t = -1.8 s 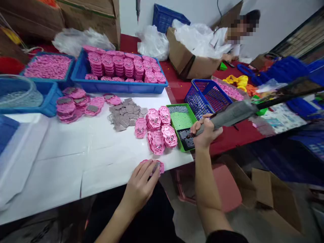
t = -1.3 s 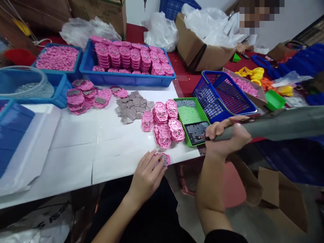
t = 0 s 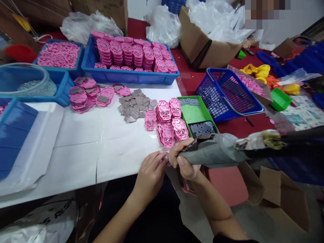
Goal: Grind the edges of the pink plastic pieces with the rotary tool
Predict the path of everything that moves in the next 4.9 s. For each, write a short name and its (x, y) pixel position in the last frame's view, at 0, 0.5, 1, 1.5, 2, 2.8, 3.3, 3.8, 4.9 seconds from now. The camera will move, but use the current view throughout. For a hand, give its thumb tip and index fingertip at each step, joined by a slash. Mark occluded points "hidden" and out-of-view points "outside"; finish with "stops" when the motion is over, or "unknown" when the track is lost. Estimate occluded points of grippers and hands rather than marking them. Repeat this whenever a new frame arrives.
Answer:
gray electric rotary tool: (215, 151) (297, 130) (256, 111) (253, 108) (298, 141) (298, 181) (217, 138) (216, 135) (200, 130)
left hand: (165, 164)/(170, 159) (162, 165)/(172, 160) (163, 166)/(173, 160) (163, 167)/(172, 160) (174, 164)/(177, 156) (182, 167)/(182, 165) (169, 167)/(168, 155) (168, 165)/(170, 159) (169, 167)/(170, 161)
right hand: (177, 158)/(177, 148) (245, 125)/(240, 122) (225, 111)/(224, 110) (223, 109)/(223, 108) (258, 137)/(249, 129) (257, 179)/(249, 164) (186, 141)/(185, 136) (185, 139)/(184, 133) (168, 142)/(168, 135)

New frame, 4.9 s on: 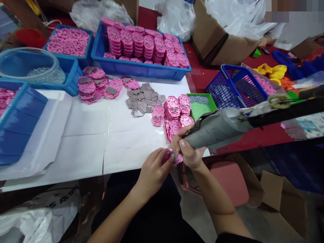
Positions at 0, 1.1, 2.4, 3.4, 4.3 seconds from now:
gray electric rotary tool: (214, 130) (285, 115) (265, 109) outside outside
pink plastic piece: (173, 157) (170, 155) (170, 155) (166, 155) (166, 155)
left hand: (175, 164)/(175, 158) (173, 162)/(174, 152) (173, 162)/(175, 152) (210, 147)/(209, 148) (205, 139)/(206, 141)
right hand: (179, 139)/(178, 132) (252, 111)/(249, 111) (233, 109)/(234, 108) (295, 145)/(279, 136) outside

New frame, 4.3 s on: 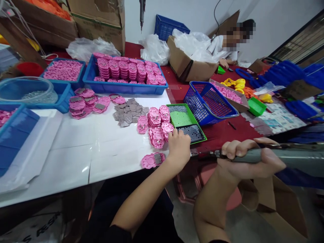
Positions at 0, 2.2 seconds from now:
left hand: (185, 142)/(186, 143) (159, 163)/(159, 154)

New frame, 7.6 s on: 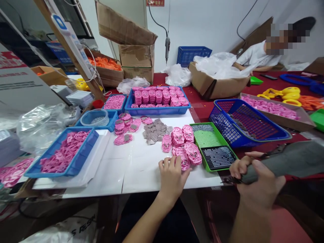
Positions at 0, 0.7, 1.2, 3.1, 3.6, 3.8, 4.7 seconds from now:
gray electric rotary tool: hidden (279, 151) (291, 152) hidden (291, 147) (273, 143) (277, 164)
pink plastic piece: (182, 164) (197, 185) (193, 184) (154, 161) (154, 158) (158, 164) (169, 169)
left hand: (188, 167)/(181, 157) (200, 195)/(200, 185) (196, 192)/(196, 181) (153, 158)/(158, 159) (158, 166)/(161, 163) (162, 174)/(165, 171) (192, 182)/(194, 173)

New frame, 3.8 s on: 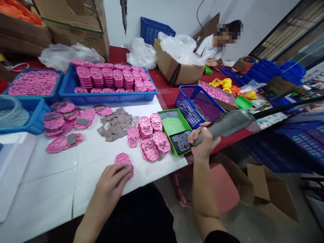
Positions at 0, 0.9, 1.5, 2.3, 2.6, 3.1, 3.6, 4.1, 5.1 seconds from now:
gray electric rotary tool: (225, 126) (235, 149) (230, 181) (216, 176) (213, 180) (214, 179) (193, 155) (191, 159) (195, 157)
pink plastic piece: (124, 165) (139, 167) (139, 167) (139, 167) (139, 167) (139, 167) (143, 171) stops
left hand: (131, 174)/(134, 169) (163, 174)/(165, 165) (166, 176)/(166, 177) (168, 178)/(166, 177) (169, 177)/(165, 182) (167, 181)/(165, 179) (145, 178)/(146, 176) (149, 176)/(149, 178) (150, 175)/(151, 177)
right hand: (203, 127)/(203, 126) (211, 148)/(204, 142) (209, 182)/(199, 169) (213, 175)/(203, 163) (212, 180)/(201, 167) (211, 179)/(200, 167) (170, 162)/(167, 156) (166, 163)/(164, 157) (170, 160)/(169, 154)

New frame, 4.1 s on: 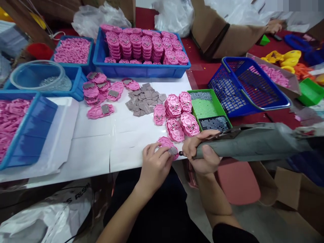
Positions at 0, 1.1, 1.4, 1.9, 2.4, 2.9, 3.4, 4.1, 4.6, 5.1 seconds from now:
gray electric rotary tool: (246, 145) (249, 143) (247, 143) (242, 144) (227, 140) (239, 144) (309, 149) (284, 108) (278, 106) (264, 145)
pink plastic piece: (168, 147) (168, 146) (168, 147) (168, 147) (168, 146) (172, 148) (184, 154) stops
small gray plate: (173, 151) (173, 150) (173, 151) (173, 151) (173, 150) (176, 152) (188, 157) (185, 152) stops
left hand: (172, 154)/(172, 156) (173, 154)/(174, 155) (173, 154)/(174, 155) (173, 154)/(173, 155) (174, 154)/(173, 156) (177, 156)/(178, 157) (190, 159)/(189, 159) (181, 159)/(187, 155) stops
right hand: (205, 144)/(201, 138) (208, 142)/(207, 136) (207, 142)/(206, 137) (202, 143)/(200, 137) (185, 145)/(183, 136) (205, 147)/(202, 140) (254, 142)/(249, 135) (245, 108)/(243, 107) (246, 106)/(245, 106) (217, 144)/(218, 139)

